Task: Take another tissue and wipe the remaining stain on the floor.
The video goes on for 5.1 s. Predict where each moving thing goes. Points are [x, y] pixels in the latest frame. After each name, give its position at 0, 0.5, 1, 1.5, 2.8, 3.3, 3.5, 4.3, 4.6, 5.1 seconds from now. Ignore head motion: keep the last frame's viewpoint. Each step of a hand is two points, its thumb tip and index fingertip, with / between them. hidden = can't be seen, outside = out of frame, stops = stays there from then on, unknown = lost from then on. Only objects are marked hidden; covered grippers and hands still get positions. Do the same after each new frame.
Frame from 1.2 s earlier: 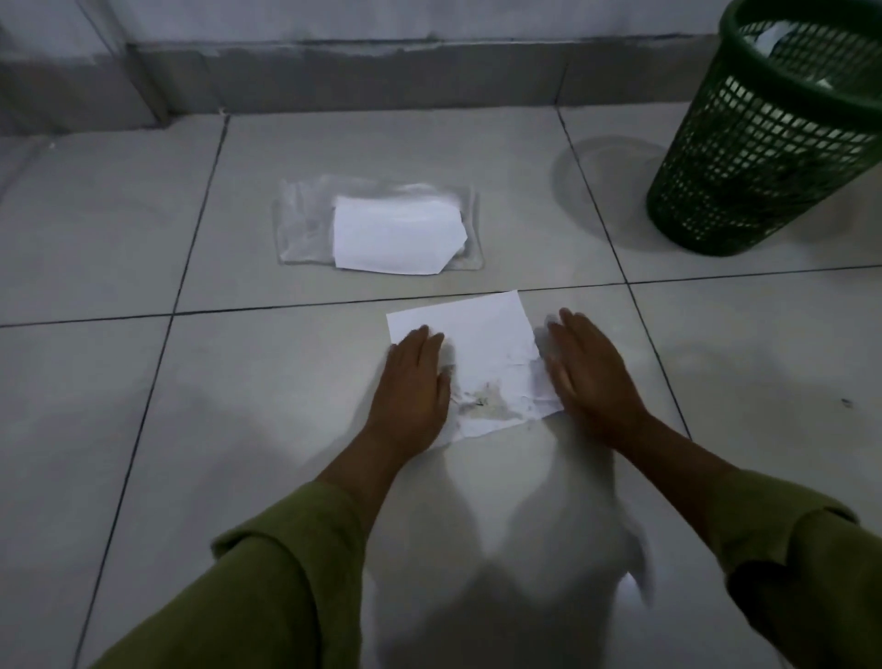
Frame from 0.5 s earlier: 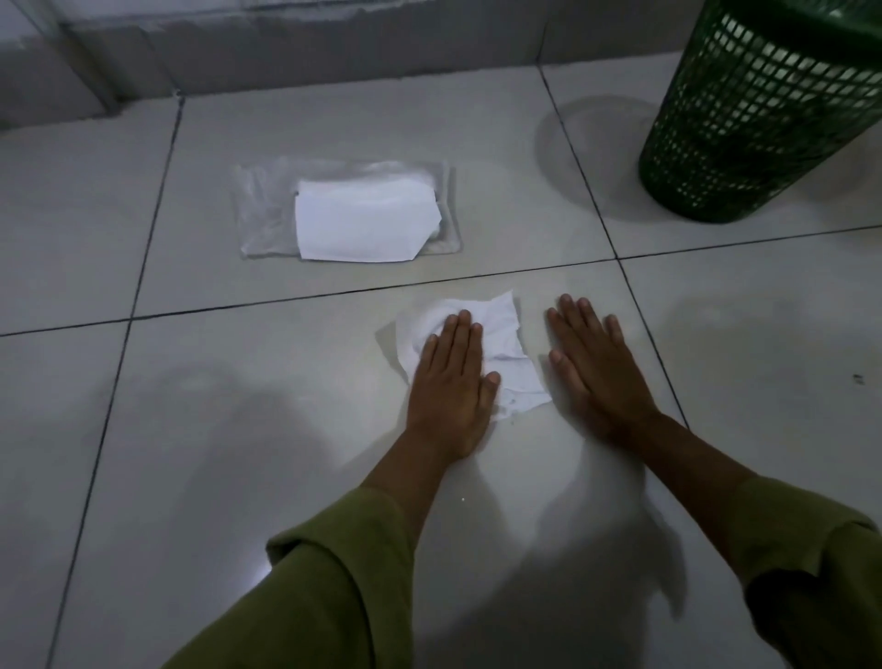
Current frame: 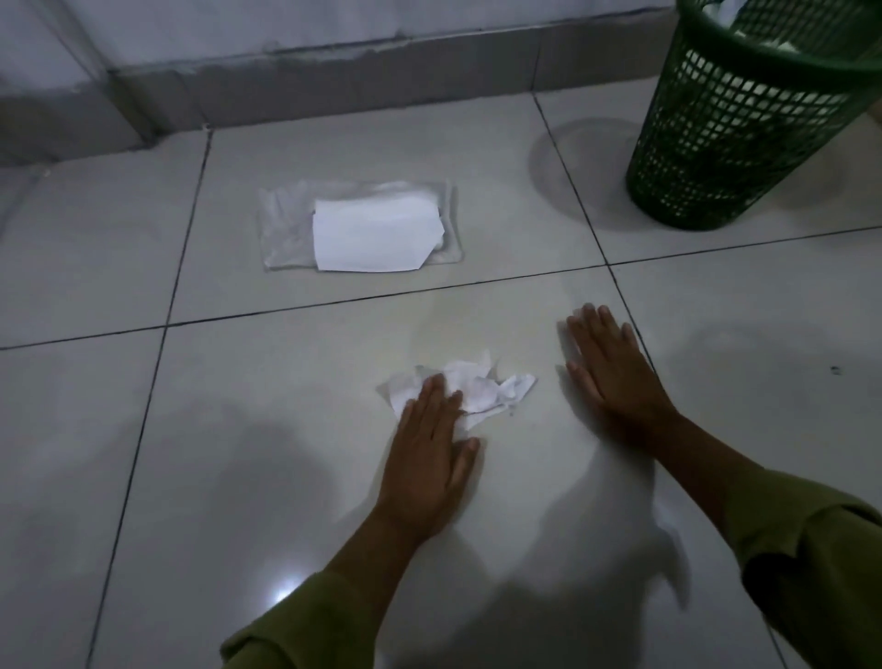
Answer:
white paper tissue: [460, 390] [500, 360] [522, 410] [440, 417] [468, 420] [466, 464] [539, 422] [450, 394] [499, 367] [469, 424]
left hand: [478, 433]/[460, 381] [539, 390]/[512, 359] [530, 458]/[528, 419] [452, 465]/[459, 420] [321, 444]/[306, 410] [394, 430]/[380, 388] [411, 425]/[390, 376] [402, 420]/[389, 375] [401, 422]/[389, 377] [391, 420]/[379, 379]
right hand: [565, 357]/[573, 322] [584, 363]/[589, 320] [579, 365]/[585, 326] [486, 407]/[484, 358] [478, 448]/[470, 397] [479, 503]/[471, 437] [546, 454]/[557, 402] [469, 423]/[462, 384] [515, 402]/[516, 374] [479, 453]/[462, 439]

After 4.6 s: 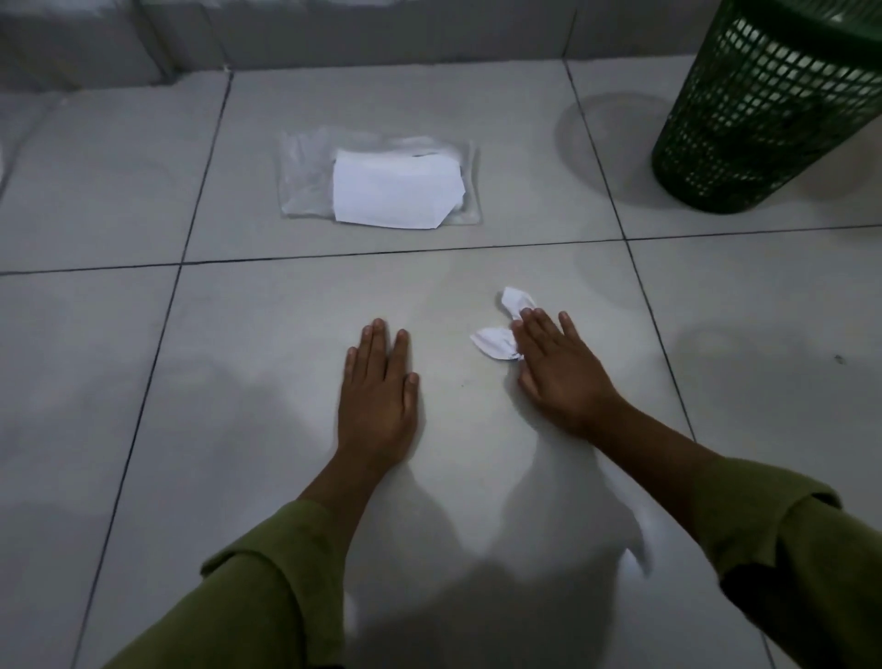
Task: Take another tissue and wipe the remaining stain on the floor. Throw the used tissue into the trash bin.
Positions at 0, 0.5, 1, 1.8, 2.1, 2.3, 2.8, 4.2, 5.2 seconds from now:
white paper tissue: [510, 330] [476, 380] [541, 341] [464, 381] [425, 381] [387, 391] [420, 378] [748, 22] hidden
left hand: [411, 372]/[400, 330] [401, 369]/[391, 331] [404, 377]/[391, 332] [358, 389]/[353, 348] [327, 389]/[321, 349] [327, 394]/[326, 355] [362, 373]/[369, 340] [721, 47]/[739, 26] [787, 5]/outside
right hand: [523, 363]/[525, 339] [485, 407]/[468, 395] [560, 340]/[542, 309] [468, 399]/[460, 378] [433, 408]/[430, 396] [406, 454]/[396, 441] [428, 373]/[413, 384] [858, 38]/outside [818, 67]/[850, 39]

